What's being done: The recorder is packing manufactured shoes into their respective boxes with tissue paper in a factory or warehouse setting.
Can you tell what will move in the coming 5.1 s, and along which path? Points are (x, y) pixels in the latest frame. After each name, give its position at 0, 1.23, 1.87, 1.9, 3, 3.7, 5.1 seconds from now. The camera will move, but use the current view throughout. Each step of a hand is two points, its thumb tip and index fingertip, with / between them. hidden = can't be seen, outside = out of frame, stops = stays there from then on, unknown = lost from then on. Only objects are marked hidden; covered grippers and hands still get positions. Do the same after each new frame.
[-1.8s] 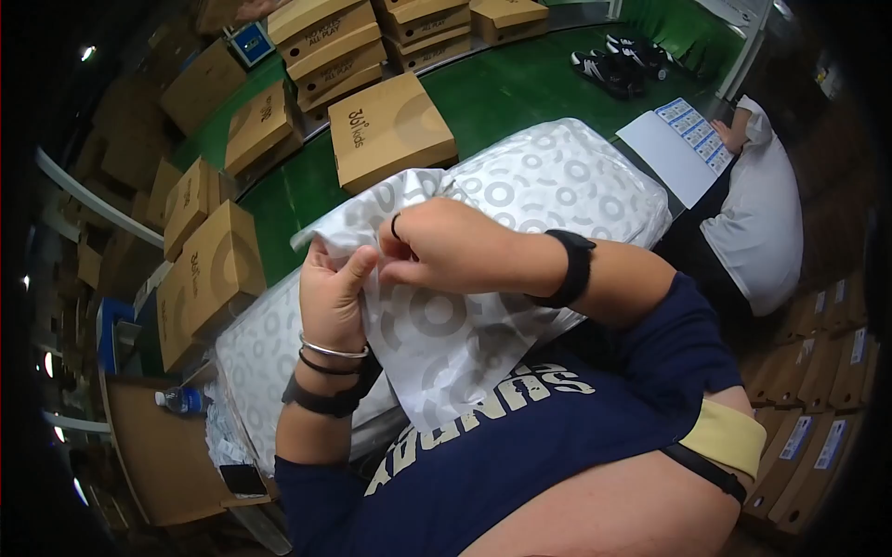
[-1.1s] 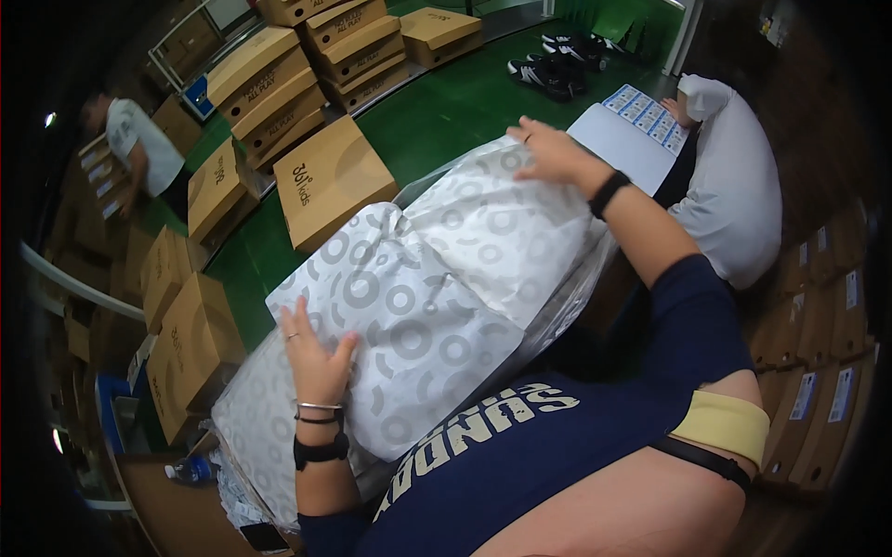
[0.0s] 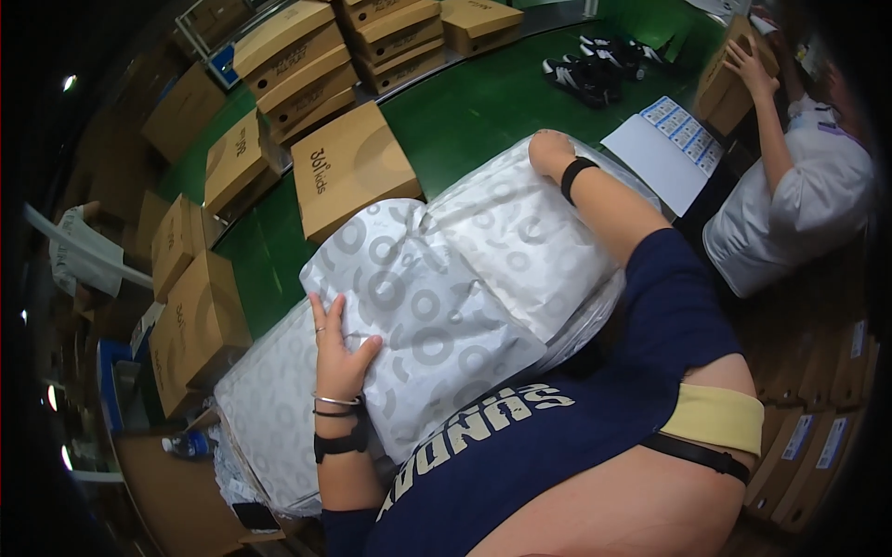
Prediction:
brown 361° kids shoebox: (354, 170) (334, 165) (320, 207) (320, 207) (320, 207) (320, 207) (330, 203)
shoes wrapped in patterned tissue: (418, 313) (399, 313) (410, 318) (408, 317) (309, 221) stops
left hand: (375, 340)/(340, 298) (267, 195)/(293, 194) (381, 353)/(310, 304) (379, 357)/(309, 310) (231, 331)/(227, 324) (237, 489)/(237, 493) (282, 240)/(269, 260)
right hand: (540, 152)/(541, 150) (388, 144)/(414, 108) (445, 281)/(445, 227) (443, 299)/(440, 231) (428, 289)/(403, 250) (425, 289)/(396, 250) (417, 194)/(431, 173)

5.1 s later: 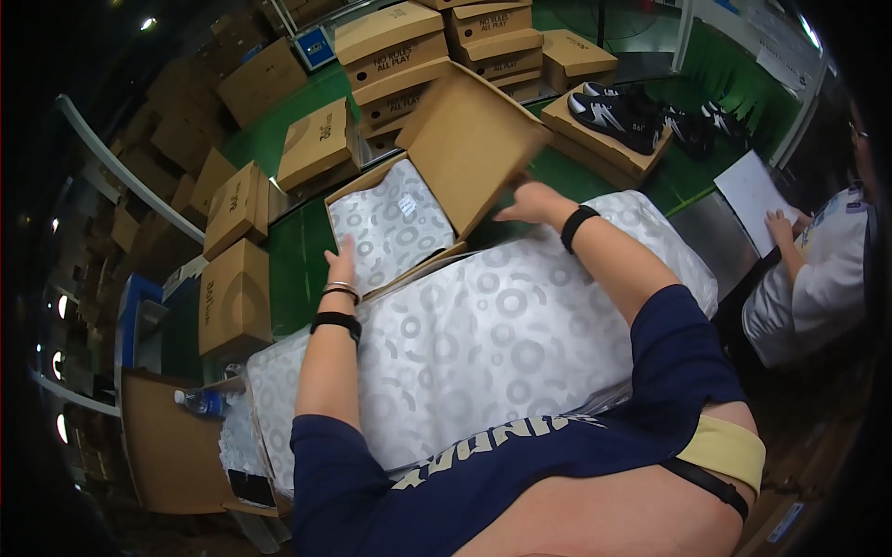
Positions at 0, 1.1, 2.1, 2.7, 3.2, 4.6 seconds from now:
brown 361° kids shoebox: (415, 212) (384, 203) (357, 222) stops
brown 361° kids shoebox: (602, 142) (576, 138) (471, 176) stops
white patterned tissue sheet: (467, 348) (467, 348) (467, 348) (467, 348) (377, 382) (488, 327)
black and white sneaker: (613, 121) (613, 121) (482, 233) (418, 380) (438, 349) hidden
black and white sneaker: (624, 102) (624, 102) (624, 102) (624, 102) (624, 102) (483, 149)
left hand: (356, 233)/(336, 248) (352, 279)/(339, 254) (447, 322)/(404, 278) (332, 416)/(329, 403) (315, 440)/(290, 435) (467, 356)/(465, 310)
right hand: (499, 222)/(514, 204) (594, 145)/(600, 155) (508, 175)/(496, 147) (398, 302)/(416, 280) (419, 286)/(436, 271) (480, 139)/(479, 137)

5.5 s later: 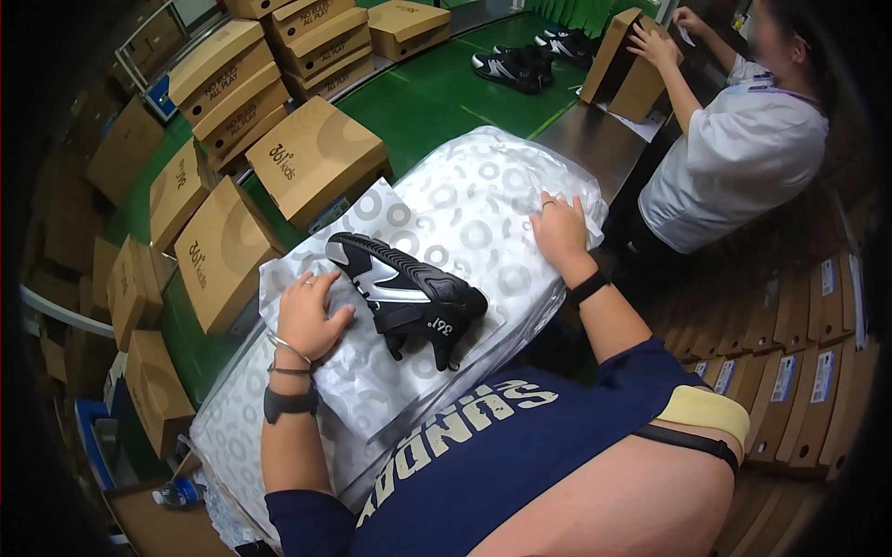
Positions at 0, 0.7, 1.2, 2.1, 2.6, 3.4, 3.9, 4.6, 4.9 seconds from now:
brown 361° kids shoebox: (316, 160) (316, 160) (307, 160) (294, 209) (294, 209) (294, 209) (294, 209) (271, 208) (274, 199)
white patterned tissue sheet: (369, 341) (366, 331) (383, 314) (368, 307) (285, 273) (285, 221) (285, 221) hidden hidden
left hand: (347, 312)/(333, 276) (276, 316)/(239, 286) (295, 308)/(260, 280) (299, 317)/(279, 299) (258, 331)/(228, 292) (151, 449)/(155, 451) (236, 532)/(238, 536) (244, 247)/(256, 256) (258, 235)/(222, 222)
right hand: (535, 209)/(544, 196) (390, 236)/(355, 227) (339, 184)/(318, 160) (410, 217)/(415, 188) (348, 278)/(339, 238) (398, 277)/(377, 240) (396, 278)/(375, 240) (354, 226)/(327, 194) (347, 194)/(332, 179)

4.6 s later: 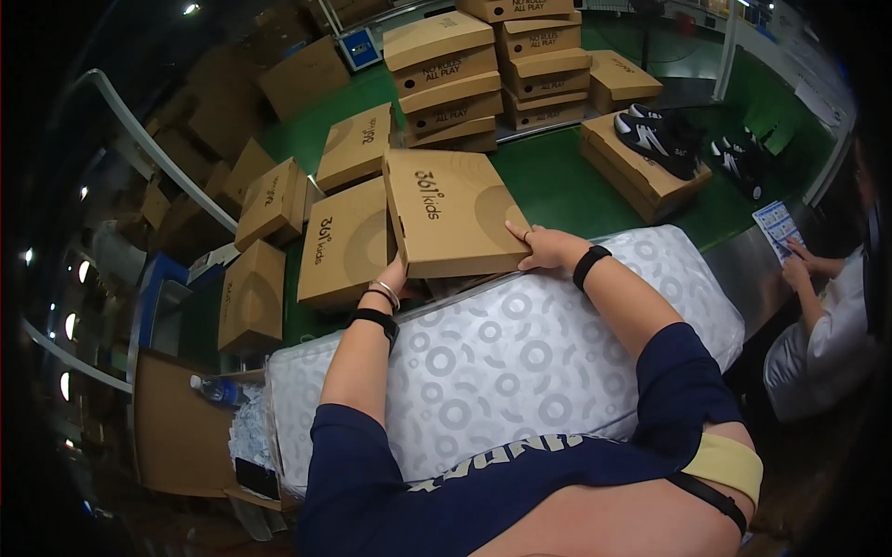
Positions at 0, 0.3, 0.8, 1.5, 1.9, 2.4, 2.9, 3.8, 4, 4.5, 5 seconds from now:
brown 361° kids shoebox: (453, 213) (458, 203) (451, 209) (423, 228) stops
brown 361° kids shoebox: (641, 170) (641, 170) (637, 164) (525, 202) stops
brown 361° kids shoebox: (252, 297) (252, 297) (252, 297) (249, 300) (250, 301) (252, 298) (254, 295) (238, 309) stops
white patterned tissue sheet: (502, 362) (502, 362) (502, 362) (502, 362) (502, 362) (502, 362) (502, 362) (502, 362) (383, 427) (381, 425) (525, 376)
black and white sneaker: (655, 143) (655, 143) (655, 143) (655, 143) (655, 143) (655, 143) (549, 175) (469, 364) (478, 368) (458, 406) hidden
left hand: (411, 235)/(416, 245) (428, 229)/(398, 201) (435, 280)/(417, 242) (253, 341)/(232, 337) (259, 346)/(239, 331) (267, 349)/(250, 331) (256, 320)/(241, 308) (326, 412)/(315, 405) (323, 443)/(296, 441) (365, 402)/(337, 367) (517, 387)/(525, 344)
right hand: (522, 266)/(508, 224) (525, 232)/(516, 210) (665, 180)/(668, 189) (565, 229)/(562, 224) (614, 213)/(614, 209) (602, 187)/(606, 159) (566, 222)/(568, 195) (462, 300)/(470, 289) (474, 309)/(479, 297) (387, 359)/(399, 283) (586, 311)/(590, 285)

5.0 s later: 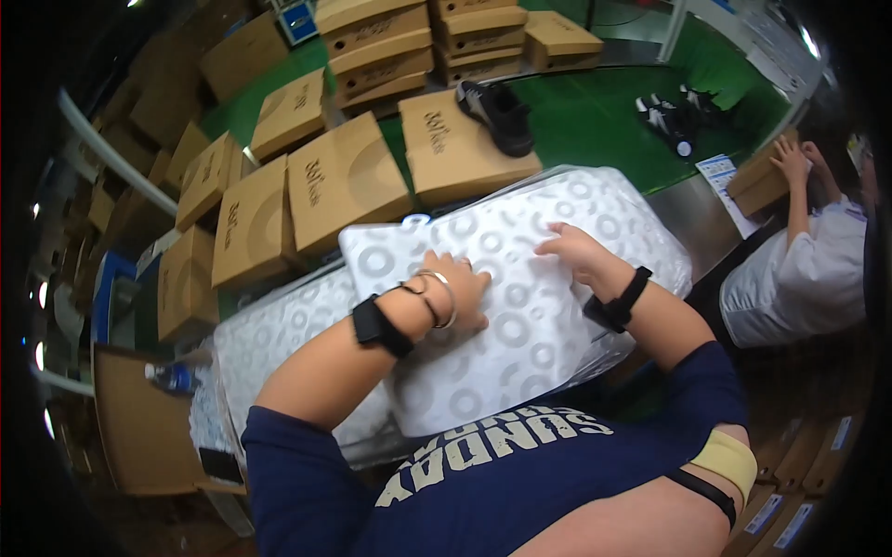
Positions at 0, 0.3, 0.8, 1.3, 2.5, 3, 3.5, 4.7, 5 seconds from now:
white patterned tissue sheet: (481, 313) (466, 288) (447, 297) (432, 323) (526, 278) (481, 328) (461, 301) (471, 286) (448, 290)
black and white sneaker: (496, 116) (500, 116) (536, 198) (524, 301) (524, 301) hidden hidden hidden hidden
left hand: (474, 322)/(478, 279) (523, 320)/(532, 258) (532, 326)/(548, 279) (429, 339)/(419, 292) (365, 242)/(373, 232) (388, 270)/(344, 190) (395, 228)/(374, 180) (445, 196)/(433, 161) (436, 327)/(423, 274)
right hand: (538, 245)/(540, 223) (510, 131)/(536, 106) (552, 199)/(547, 182) (642, 275)/(650, 262) (541, 155)/(563, 108) (447, 206)/(410, 164) (482, 178)/(462, 144) (615, 117)/(600, 117) (578, 124)/(593, 134)

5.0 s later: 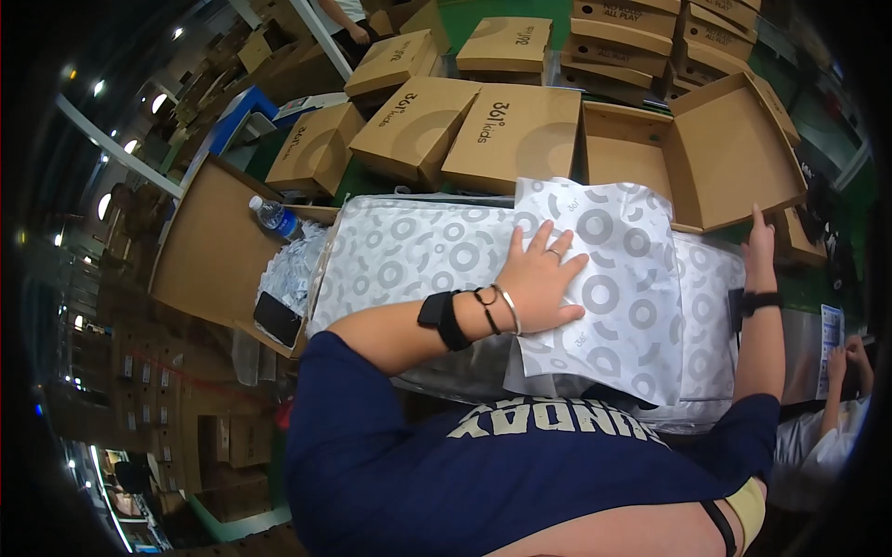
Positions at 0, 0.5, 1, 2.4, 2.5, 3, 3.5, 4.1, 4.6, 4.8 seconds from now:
brown 361° kids shoebox: (644, 164) (652, 160) (652, 160) (652, 160) (652, 160) (641, 150) (631, 148) (643, 162) stops
white patterned tissue sheet: (599, 285) (606, 286) (636, 147) (639, 144) (639, 144) hidden hidden hidden hidden hidden
small white desiccant packet: hidden hidden hidden (369, 121) (544, 118) hidden hidden hidden hidden hidden
left hand: (569, 312)/(585, 258) (561, 311)/(539, 241) (608, 170)/(590, 128) (364, 132)/(363, 130) (535, 139)/(532, 129) (594, 160)/(583, 132) (582, 193)/(584, 173) (361, 153)/(330, 168) (391, 153)/(387, 167) (401, 162)/(396, 178)
right hand: (757, 203)/(762, 218) (649, 346)/(659, 295) (672, 189)/(685, 174) (712, 242)/(721, 237) (715, 236)/(724, 230) (676, 224)/(672, 188) (650, 233)/(670, 206) (676, 262)/(693, 238) (706, 217)/(714, 220) (707, 202)/(717, 206)

